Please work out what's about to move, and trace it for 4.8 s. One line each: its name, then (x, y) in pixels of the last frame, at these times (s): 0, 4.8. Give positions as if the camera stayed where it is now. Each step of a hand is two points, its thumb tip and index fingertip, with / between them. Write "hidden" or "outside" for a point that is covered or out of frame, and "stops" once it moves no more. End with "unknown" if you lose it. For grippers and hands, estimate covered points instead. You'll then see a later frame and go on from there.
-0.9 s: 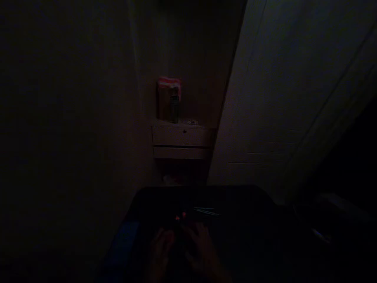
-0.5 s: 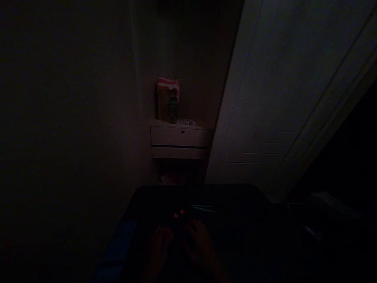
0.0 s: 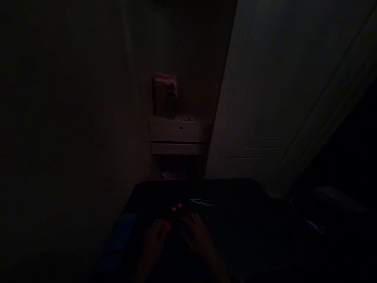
right hand: (182, 234)/(177, 219) (266, 201)/(264, 199)

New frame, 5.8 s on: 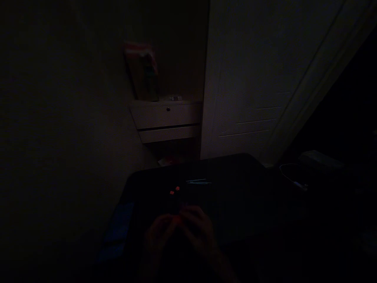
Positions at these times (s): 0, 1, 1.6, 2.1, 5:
small red plastic piece: (178, 219) (181, 226) (181, 226) (177, 222) (263, 176)
right hand: (180, 225)/(177, 214) (181, 231)/(177, 228) (181, 233)/(181, 231) (179, 228)/(178, 224) (263, 177)/(261, 177)

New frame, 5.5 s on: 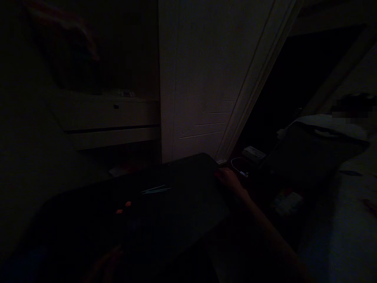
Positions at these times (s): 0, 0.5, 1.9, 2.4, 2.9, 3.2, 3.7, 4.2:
small red plastic piece: (217, 174) (191, 203) (141, 248) (134, 264) (135, 262) (134, 262) (130, 259) (125, 265)
right hand: (216, 174)/(216, 174) (192, 204)/(188, 199) (137, 250)/(133, 256) (134, 268)/(135, 262) (136, 272)/(136, 266) (129, 274)/(135, 267) (131, 268)/(128, 264) (124, 279)/(119, 272)

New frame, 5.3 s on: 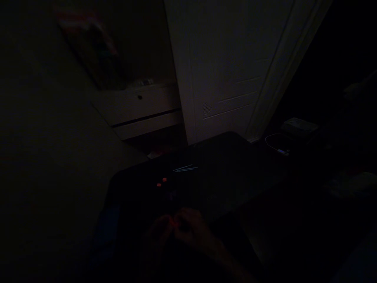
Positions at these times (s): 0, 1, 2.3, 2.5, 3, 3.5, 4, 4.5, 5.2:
small red plastic piece: (174, 222) (172, 221) (174, 223) (175, 222) (173, 218) (171, 226) (172, 227) (176, 221) (202, 195)
left hand: (174, 221)/(171, 219) (170, 219)/(171, 223) (172, 232)/(171, 226) (174, 229)/(172, 223) (174, 225)/(172, 220) (170, 227)/(168, 225) (169, 228)/(167, 229) (173, 225)/(172, 224) (176, 213)/(178, 210)
right hand: (173, 229)/(173, 227) (172, 221)/(174, 218) (172, 231)/(171, 225) (172, 233)/(172, 227) (176, 228)/(172, 224) (173, 234)/(169, 222) (172, 234)/(171, 225) (176, 227)/(173, 219) (206, 196)/(202, 192)

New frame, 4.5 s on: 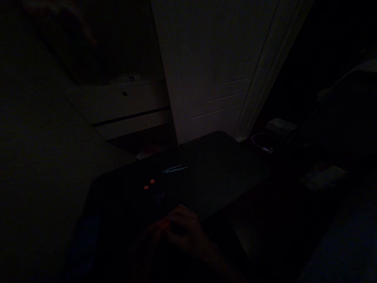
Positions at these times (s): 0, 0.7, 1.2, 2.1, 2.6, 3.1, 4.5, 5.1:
small red plastic piece: (163, 225) (191, 196) (224, 162) hidden hidden (189, 186) (152, 232) (156, 228)
left hand: (160, 229)/(160, 228) (163, 216)/(166, 212) (164, 219)/(167, 219) (161, 224)/(166, 221) (161, 223)/(167, 221) (158, 224)/(163, 216) (147, 233)/(153, 226) (156, 235)/(160, 222)
right hand: (163, 231)/(160, 223) (194, 198)/(191, 193) (222, 164)/(220, 165) (227, 162)/(220, 161) (228, 167)/(223, 167) (190, 186)/(189, 184) (153, 238)/(149, 235) (154, 238)/(153, 235)

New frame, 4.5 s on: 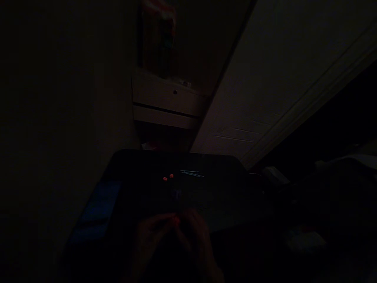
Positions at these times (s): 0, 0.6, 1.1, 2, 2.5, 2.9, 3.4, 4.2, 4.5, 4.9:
small red plastic piece: (177, 220) (179, 219) (176, 223) (177, 223) (174, 222) (169, 222) (176, 219) stops
left hand: (176, 219)/(175, 216) (181, 225)/(181, 215) (176, 220)/(177, 214) (176, 225)/(178, 219) (174, 219)/(173, 217) (167, 218)/(170, 216) (172, 218)/(177, 213) (178, 221)/(180, 218) (176, 219)/(177, 217) (175, 223)/(176, 218)
right hand: (176, 227)/(174, 222) (176, 227)/(175, 224) (174, 230)/(174, 220) (178, 228)/(177, 225) (174, 229)/(176, 226) (168, 230)/(172, 225) (175, 225)/(175, 222) (180, 220)/(177, 218) (184, 225)/(179, 212) (177, 218)/(176, 216)

